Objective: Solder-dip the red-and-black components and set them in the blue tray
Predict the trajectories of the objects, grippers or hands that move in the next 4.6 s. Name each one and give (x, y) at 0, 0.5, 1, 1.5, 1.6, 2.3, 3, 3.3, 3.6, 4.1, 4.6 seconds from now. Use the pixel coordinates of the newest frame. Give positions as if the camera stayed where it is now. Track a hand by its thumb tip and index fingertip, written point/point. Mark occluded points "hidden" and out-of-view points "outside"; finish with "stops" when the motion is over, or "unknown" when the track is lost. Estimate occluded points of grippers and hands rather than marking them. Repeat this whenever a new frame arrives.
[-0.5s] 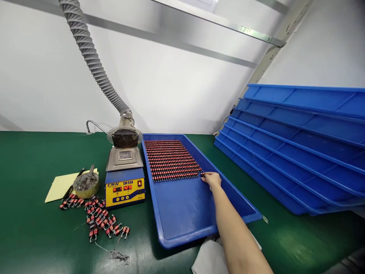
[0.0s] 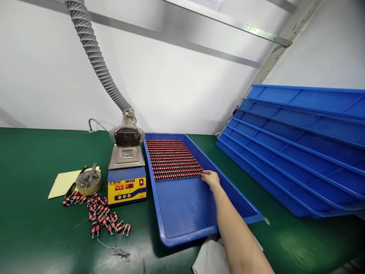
red-and-black component with two leads: hidden hidden hidden (57, 188) (63, 188) (42, 198) (66, 207) (65, 208) (62, 209) (56, 200) (50, 207)
right hand: (200, 169)/(202, 169) (186, 163)/(186, 162) (87, 190)/(74, 200) (62, 188)/(64, 183) (64, 186)/(73, 182) (62, 190)/(73, 185) (78, 191)/(79, 194) (98, 171)/(96, 181) (78, 192)/(71, 199) (81, 188)/(75, 196) (74, 190)/(75, 197)

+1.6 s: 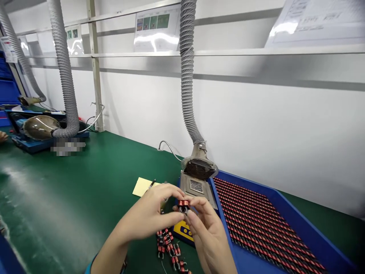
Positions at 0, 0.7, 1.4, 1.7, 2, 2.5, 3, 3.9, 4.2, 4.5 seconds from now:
red-and-black component with two leads: (184, 205) (177, 208) (193, 227) (189, 226) (188, 225) (180, 213) (176, 216) (176, 223) (177, 226) (177, 228)
left hand: (183, 214)/(188, 204) (165, 179)/(166, 182) (203, 242)/(207, 206) (202, 243)/(205, 208) (201, 242)/(206, 206) (191, 216)/(200, 213) (193, 214)/(196, 225) (192, 215)/(196, 225) (192, 219)/(195, 231) (193, 219)/(198, 229)
right hand: (188, 206)/(188, 203) (183, 207)/(184, 205) (204, 219)/(197, 219) (218, 208)/(212, 216) (199, 218)/(195, 221) (199, 215)/(195, 219) (194, 214)/(195, 221) (213, 221)/(204, 226) (205, 217)/(202, 240) (201, 225)/(200, 217)

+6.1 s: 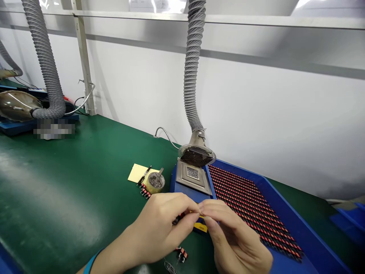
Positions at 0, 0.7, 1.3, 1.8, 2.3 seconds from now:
red-and-black component with two leads: (178, 218) hidden hidden (177, 217) (178, 194)
left hand: (196, 211)/(200, 222) (197, 215)/(198, 226) (197, 214)/(201, 225) (197, 214)/(198, 226) (189, 199)/(192, 176)
right hand: (205, 216)/(203, 216) (209, 207)/(206, 236) (207, 211)/(200, 222) (201, 216)/(200, 219) (205, 204)/(203, 213)

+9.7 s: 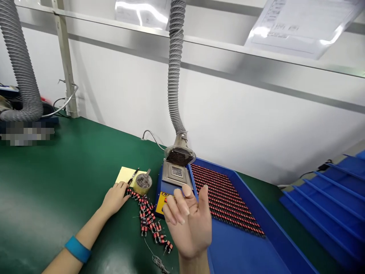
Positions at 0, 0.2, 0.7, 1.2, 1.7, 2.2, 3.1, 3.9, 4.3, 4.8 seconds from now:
red-and-black component with two leads: hidden hidden (157, 176) (168, 191) (169, 191) (169, 191) (169, 193) (173, 190) (165, 190) (173, 189)
left hand: (129, 193)/(129, 188) (129, 193)/(130, 189) (163, 178)/(160, 175) (172, 194)/(171, 190) (172, 194)/(172, 191) (173, 196)/(172, 192) (173, 198)/(172, 192) (177, 198)/(181, 188) (174, 192)/(179, 189) (166, 181)/(164, 167)
right hand: (203, 183)/(190, 201) (203, 184)/(186, 204) (206, 188)/(195, 212) (209, 190)/(200, 213) (212, 192)/(206, 216) (210, 189)/(204, 214) (212, 193)/(206, 217) (179, 192)/(181, 194) (171, 191)/(172, 187) (176, 192)/(177, 184)

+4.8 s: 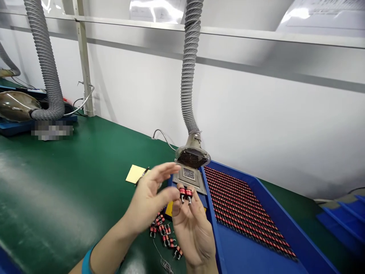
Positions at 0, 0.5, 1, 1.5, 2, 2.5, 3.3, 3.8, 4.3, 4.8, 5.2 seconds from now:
red-and-black component with two leads: (186, 194) (186, 207) (182, 211) (180, 208) (171, 202) (169, 201) (172, 205) (172, 208) (173, 212) stops
left hand: (179, 185)/(176, 168) (196, 219)/(199, 187) (195, 228)/(199, 192) (186, 223)/(203, 198) (188, 202)/(190, 210) (187, 198)/(187, 208) (188, 202)/(189, 212) (186, 204)/(188, 213) (187, 207)/(189, 217) stops
right hand: (190, 198)/(190, 189) (201, 202)/(189, 197) (209, 200)/(200, 200) (193, 201)/(189, 210) (189, 202)/(189, 205) (192, 204)/(191, 201) (193, 206)/(188, 207) (193, 208)/(188, 212) (194, 210)/(190, 209) (194, 211)/(193, 208) (197, 210)/(194, 211)

